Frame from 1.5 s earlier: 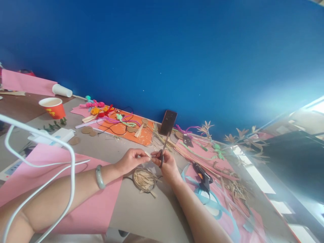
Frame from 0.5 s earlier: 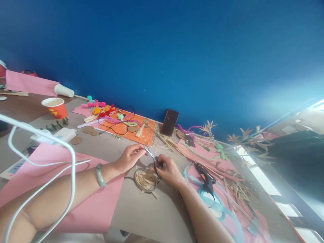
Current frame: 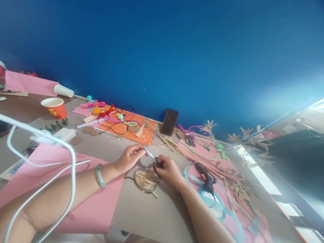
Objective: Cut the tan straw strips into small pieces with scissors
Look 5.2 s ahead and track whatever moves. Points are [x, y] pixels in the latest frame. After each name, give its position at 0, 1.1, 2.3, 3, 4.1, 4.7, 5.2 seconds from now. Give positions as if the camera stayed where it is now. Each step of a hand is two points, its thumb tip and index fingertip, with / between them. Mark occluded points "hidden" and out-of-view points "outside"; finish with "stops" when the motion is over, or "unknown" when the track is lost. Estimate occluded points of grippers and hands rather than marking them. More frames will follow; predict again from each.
black-handled scissors: [153, 159] [154, 159] [154, 159] [163, 156] [160, 156] [154, 158] [154, 158]
left hand: [145, 150]/[148, 155] [145, 149]/[147, 154] [145, 150]/[147, 154] [146, 149]/[143, 152] [148, 153]/[144, 152] [145, 148]/[143, 148] [146, 149]/[145, 151]
right hand: [153, 167]/[161, 167] [153, 166]/[161, 167] [153, 166]/[163, 167] [156, 157]/[162, 163] [156, 160]/[163, 165] [153, 165]/[160, 167] [154, 165]/[160, 167]

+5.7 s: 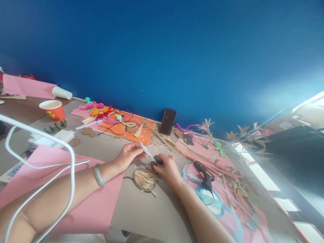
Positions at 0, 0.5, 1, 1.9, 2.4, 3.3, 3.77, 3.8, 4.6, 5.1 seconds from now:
black-handled scissors: [152, 158] [153, 158] [173, 150] [181, 148] [173, 147] [161, 156] [158, 156] [158, 156] [152, 159] [152, 159]
short tan straw strip: [141, 146] [142, 146] [147, 169] [145, 154] [144, 147] [151, 160] [148, 159] [147, 157] [144, 150] [144, 150]
left hand: [144, 149]/[145, 151] [144, 148]/[144, 151] [148, 164]/[147, 169] [148, 146]/[149, 147] [144, 150]/[142, 150] [152, 162]/[147, 162] [150, 159]/[147, 159] [150, 157]/[146, 158] [146, 152]/[145, 155] [146, 152]/[146, 155]
right hand: [152, 164]/[159, 166] [153, 162]/[161, 166] [167, 149]/[171, 157] [176, 148]/[178, 153] [168, 150]/[170, 155] [155, 161]/[155, 163] [154, 160]/[159, 163] [154, 160]/[159, 163] [153, 168]/[158, 168] [152, 167]/[159, 168]

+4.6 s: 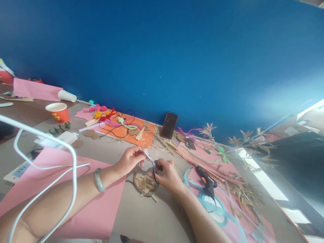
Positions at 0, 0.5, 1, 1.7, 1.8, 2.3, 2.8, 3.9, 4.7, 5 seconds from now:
black-handled scissors: [153, 163] [153, 163] [154, 163] [155, 161] [158, 162] [161, 161] [170, 163] [155, 164] stops
short tan straw strip: [145, 153] [145, 153] [145, 152] [147, 155] [147, 155] [147, 154] [152, 165] [146, 160] stops
left hand: [147, 155]/[146, 158] [147, 155]/[147, 158] [148, 155]/[147, 158] [147, 154]/[146, 158] [147, 154]/[145, 157] [148, 155]/[147, 157] [152, 167]/[149, 164] [148, 156]/[145, 156] stops
right hand: [153, 171]/[159, 172] [152, 171]/[160, 172] [152, 170]/[161, 173] [153, 168]/[163, 171] [154, 166]/[165, 169] [156, 163]/[165, 168] [157, 170]/[162, 169] [151, 171]/[157, 170] [152, 173]/[160, 173] [151, 172]/[160, 173]

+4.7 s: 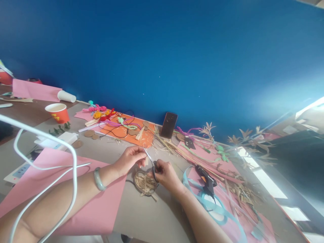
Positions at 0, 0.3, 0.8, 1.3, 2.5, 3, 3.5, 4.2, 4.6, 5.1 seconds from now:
black-handled scissors: [153, 163] [153, 163] [154, 163] [155, 164] [154, 163] [159, 161] [163, 159] [167, 160] [164, 162] [160, 161]
short tan straw strip: [146, 159] [146, 159] [146, 158] [142, 148] [142, 149] [144, 151] [147, 154] [149, 163] [151, 166] [147, 153]
left hand: [147, 155]/[145, 158] [147, 155]/[145, 158] [147, 153]/[145, 156] [144, 149]/[141, 149] [143, 149]/[141, 149] [144, 149]/[141, 150] [147, 156]/[144, 155] [151, 170]/[151, 163] [152, 166]/[150, 164] [147, 153]/[144, 155]
right hand: [152, 172]/[160, 172] [151, 172]/[160, 172] [152, 169]/[161, 171] [152, 171]/[160, 171] [153, 172]/[162, 172] [153, 164]/[164, 168] [153, 167]/[157, 168] stops

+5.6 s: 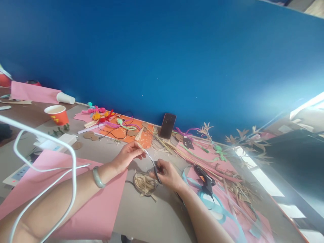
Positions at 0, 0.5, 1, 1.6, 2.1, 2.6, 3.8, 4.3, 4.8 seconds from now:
black-handled scissors: [154, 163] [154, 165] [155, 165] [198, 149] [169, 150] [174, 147] [158, 161] stops
short tan straw strip: [142, 148] [143, 149] [142, 148] hidden hidden hidden [147, 160] [142, 151] [139, 147]
left hand: [144, 150]/[141, 152] [145, 150]/[141, 152] [145, 150]/[142, 152] [146, 180]/[145, 182] [143, 177]/[142, 180] [147, 175]/[143, 176] [148, 159]/[145, 160] [144, 151]/[141, 151] [143, 149]/[141, 151]
right hand: [152, 173]/[160, 173] [151, 174]/[161, 173] [151, 175]/[160, 174] [191, 147]/[184, 152] [169, 153]/[173, 155] [174, 150]/[179, 153] [153, 166]/[156, 169] [153, 166]/[158, 168] [154, 165]/[159, 169]

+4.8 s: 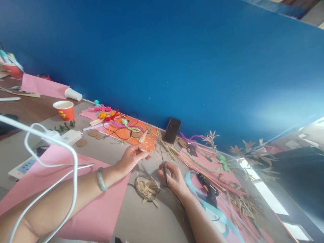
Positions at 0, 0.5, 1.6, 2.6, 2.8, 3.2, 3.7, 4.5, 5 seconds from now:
short tan straw strip: [144, 151] [145, 151] [152, 165] [154, 167] [154, 168] [154, 168] [153, 168] [152, 168] [152, 164]
left hand: [149, 153]/[146, 155] [148, 152]/[145, 154] [153, 164]/[149, 164] [156, 174]/[152, 171] [155, 171]/[152, 171] [153, 170]/[152, 171] [153, 169]/[150, 172] [151, 168]/[151, 172] [153, 165]/[150, 165]
right hand: [158, 170]/[163, 174] [156, 176]/[164, 178] [155, 171]/[157, 173] stops

